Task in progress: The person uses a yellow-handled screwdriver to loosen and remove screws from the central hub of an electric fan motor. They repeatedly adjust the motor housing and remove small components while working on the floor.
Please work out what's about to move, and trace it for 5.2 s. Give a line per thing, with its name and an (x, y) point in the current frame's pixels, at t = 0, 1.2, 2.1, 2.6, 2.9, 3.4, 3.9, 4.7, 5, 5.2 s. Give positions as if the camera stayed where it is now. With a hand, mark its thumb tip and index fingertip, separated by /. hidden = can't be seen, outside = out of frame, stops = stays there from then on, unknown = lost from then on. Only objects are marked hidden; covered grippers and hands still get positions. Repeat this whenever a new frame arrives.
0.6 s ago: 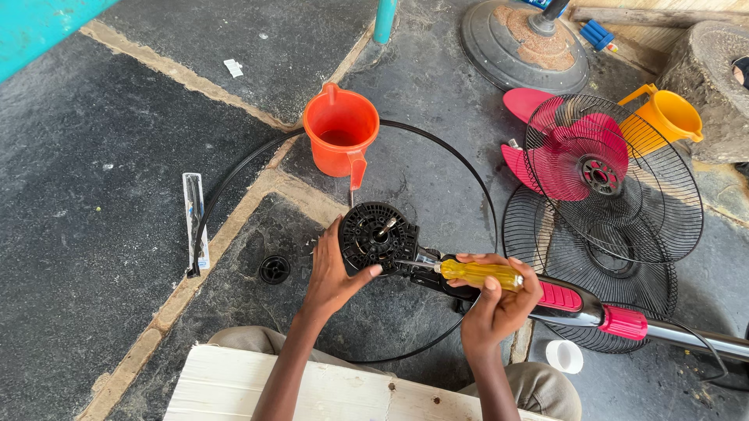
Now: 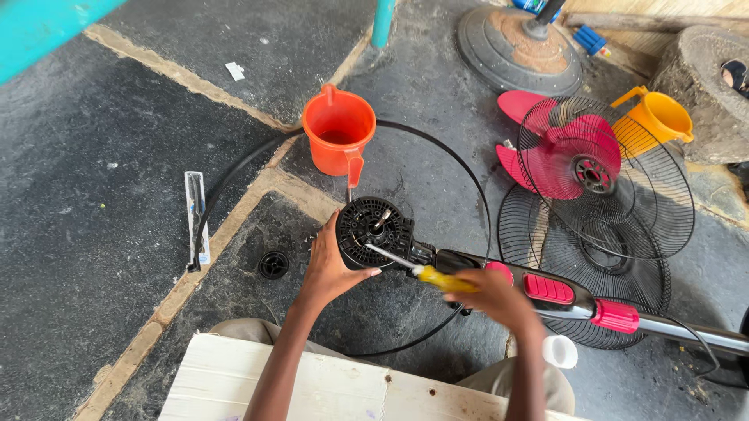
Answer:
yellow-handled screwdriver: (428, 275) (440, 226) (425, 238) stops
black fan motor with control pole: (376, 234) (372, 234) (379, 254) (385, 253) (384, 240) stops
left hand: (379, 276)/(335, 211) (375, 275)/(332, 209) (385, 217)/(398, 211) (410, 218)/(401, 195) (380, 220)/(382, 208) (401, 218)/(384, 217) (391, 218)/(398, 219) (392, 222)/(401, 220) (399, 227)/(383, 217) (395, 229)/(393, 214)
right hand: (446, 301)/(450, 283) (446, 257)/(443, 257) (427, 259)/(438, 256) (427, 258)/(438, 257) (426, 250)/(438, 251) (426, 251)/(438, 259) stops

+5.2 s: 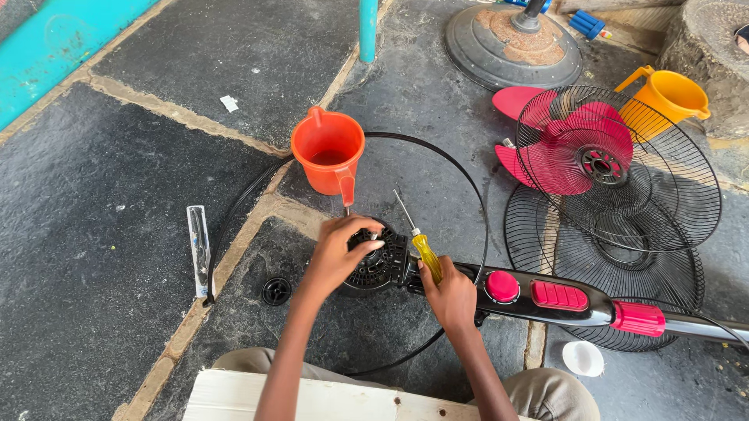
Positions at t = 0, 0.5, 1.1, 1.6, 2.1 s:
left hand: (382, 243)/(378, 228) (361, 255)/(367, 230) (358, 257)/(360, 236) (360, 255)/(358, 240) (361, 262)/(357, 240)

